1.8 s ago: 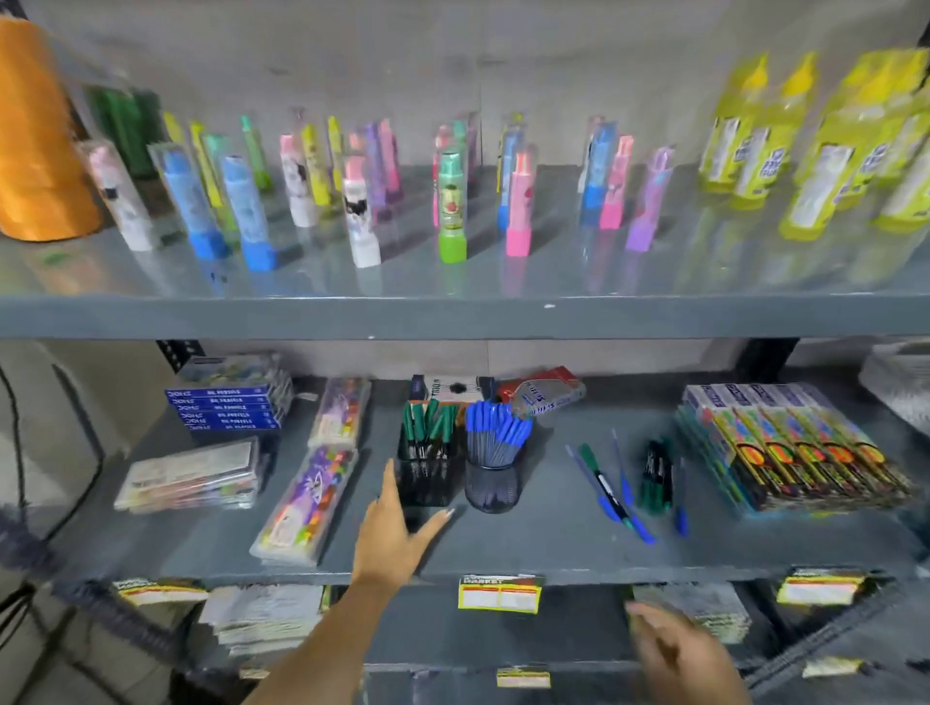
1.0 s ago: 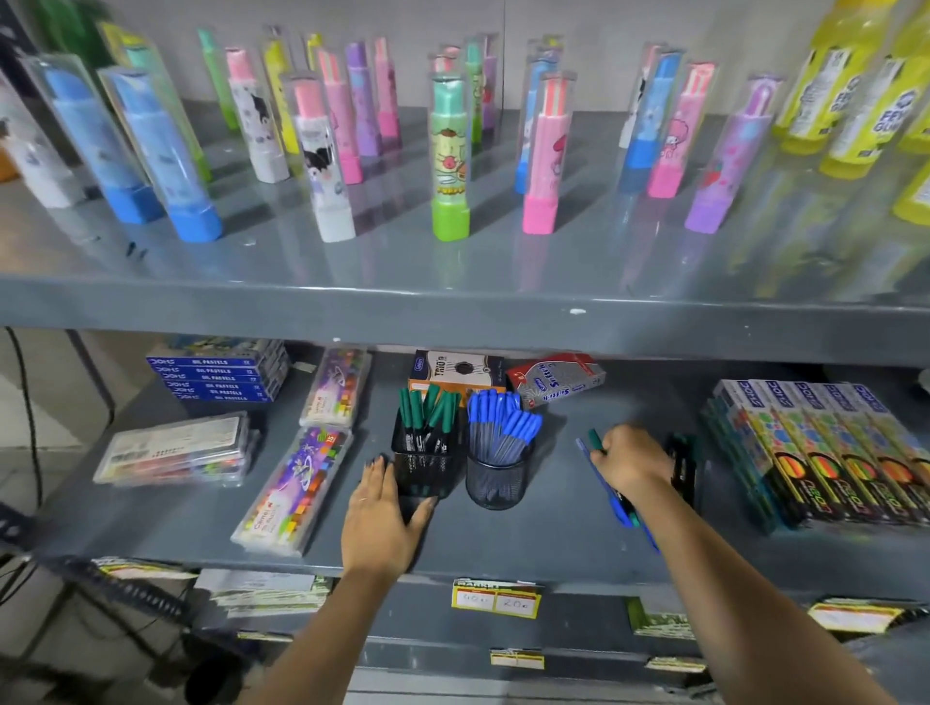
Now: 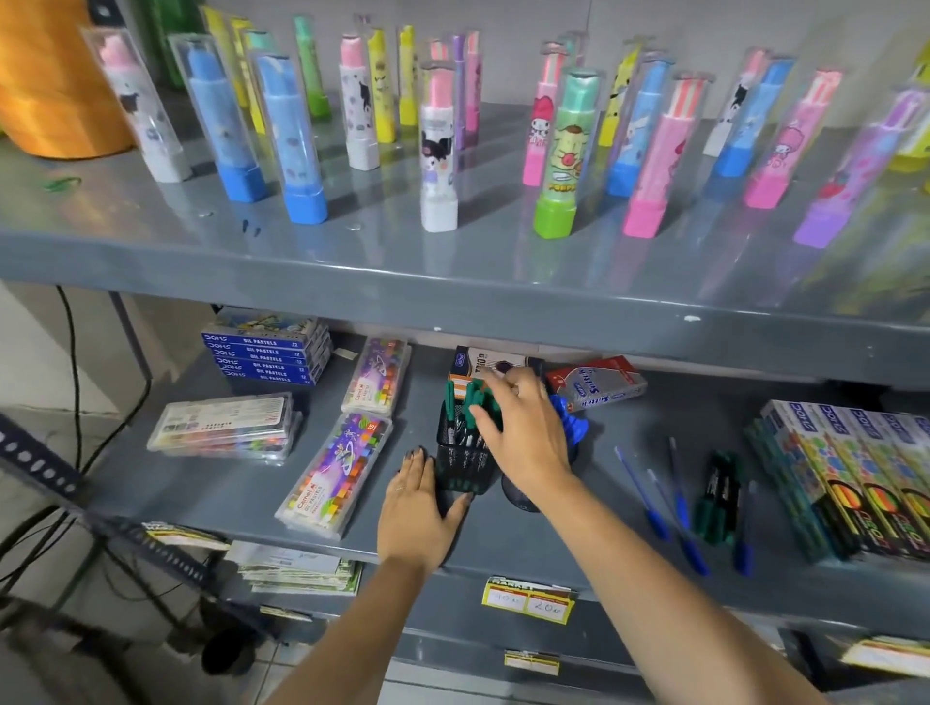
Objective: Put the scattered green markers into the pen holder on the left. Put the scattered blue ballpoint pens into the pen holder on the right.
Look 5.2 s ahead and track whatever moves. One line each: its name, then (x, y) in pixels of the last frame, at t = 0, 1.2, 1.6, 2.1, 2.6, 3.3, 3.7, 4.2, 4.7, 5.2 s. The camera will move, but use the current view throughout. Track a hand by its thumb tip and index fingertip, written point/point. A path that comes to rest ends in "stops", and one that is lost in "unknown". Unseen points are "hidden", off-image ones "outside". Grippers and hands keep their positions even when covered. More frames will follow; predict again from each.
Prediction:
green marker: (721, 499) (769, 459) (509, 386) hidden hidden hidden hidden hidden hidden hidden
green marker: (708, 496) (708, 496) (708, 496) (708, 496) (705, 483) (547, 362) (479, 378) (473, 408) hidden hidden
right hand: (479, 407)/(484, 374) (786, 453)/(788, 439) (517, 373)/(519, 386) (527, 389)/(527, 377) (702, 515)/(711, 534) (594, 356)/(596, 348) (489, 344)/(501, 354) (466, 410)/(476, 397) (731, 459)/(732, 470) (728, 479)/(746, 482)

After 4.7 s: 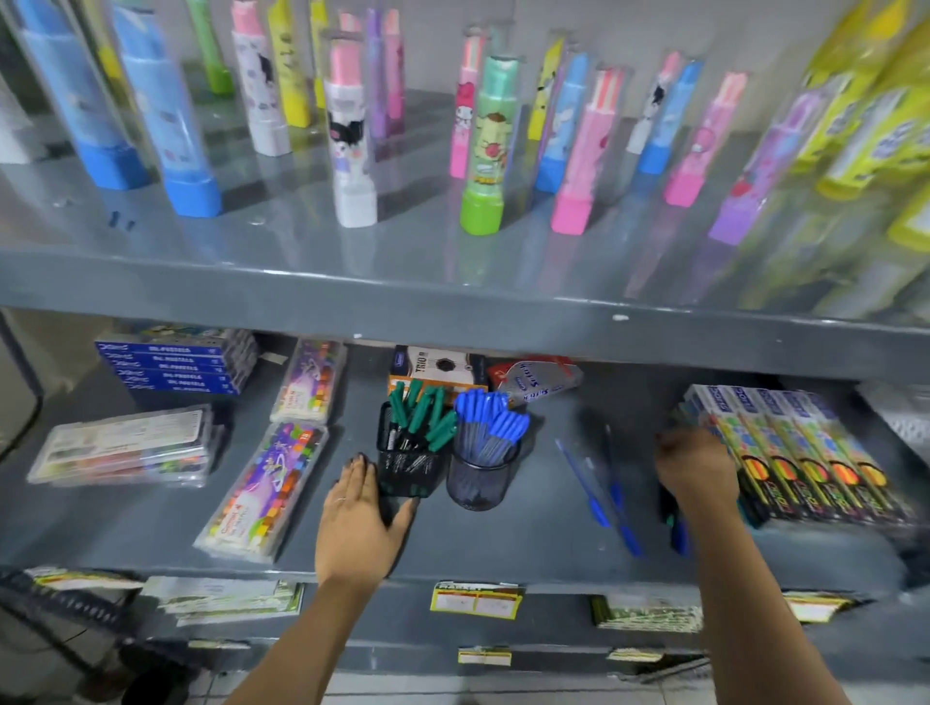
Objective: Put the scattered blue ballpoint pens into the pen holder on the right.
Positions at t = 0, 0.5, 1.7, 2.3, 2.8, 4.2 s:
green marker: (667, 497) (670, 465) hidden hidden hidden hidden
blue ballpoint pen: (583, 483) (583, 483) (577, 480) (608, 417) (499, 423) hidden
blue ballpoint pen: (613, 507) (613, 507) (613, 507) (613, 507) (613, 507) (491, 418)
right hand: (659, 446)/(661, 455) (657, 464)/(673, 466) (589, 494)/(607, 513) (618, 416)/(622, 394) (485, 418)/(490, 411) (492, 411)/(497, 413)

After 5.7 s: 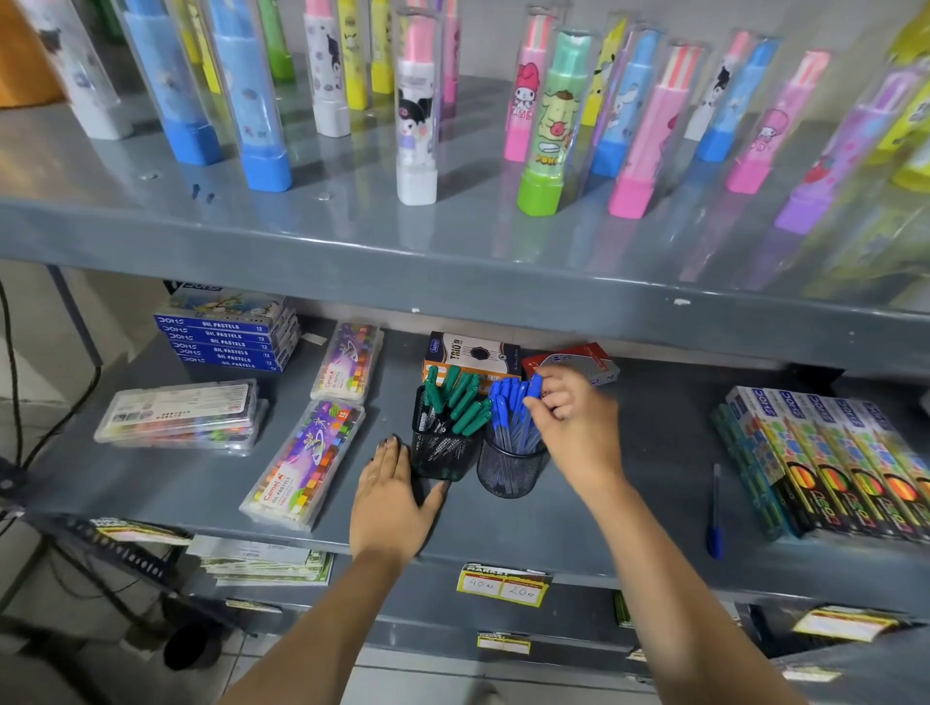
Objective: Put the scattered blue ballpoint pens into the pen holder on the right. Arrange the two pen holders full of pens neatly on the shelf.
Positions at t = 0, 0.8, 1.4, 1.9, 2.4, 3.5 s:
blue ballpoint pen: (715, 510) (715, 504) (609, 405) (533, 413) hidden hidden
square black mesh pen holder: (443, 446) (443, 446) (443, 446) (443, 446) (444, 440) (432, 488)
round black mesh pen holder: (510, 465) (510, 465) (510, 465) (510, 465) (512, 461) (538, 515)
left hand: (442, 475)/(400, 438) (441, 476)/(401, 439) (441, 474)/(401, 437) (440, 475)/(397, 437) (480, 454)/(421, 408) (469, 504)/(416, 456)
right hand: (530, 396)/(533, 373) (700, 537)/(724, 538) (633, 385)/(640, 363) (524, 422)/(533, 387) (490, 473)/(566, 402) (518, 528)/(583, 456)

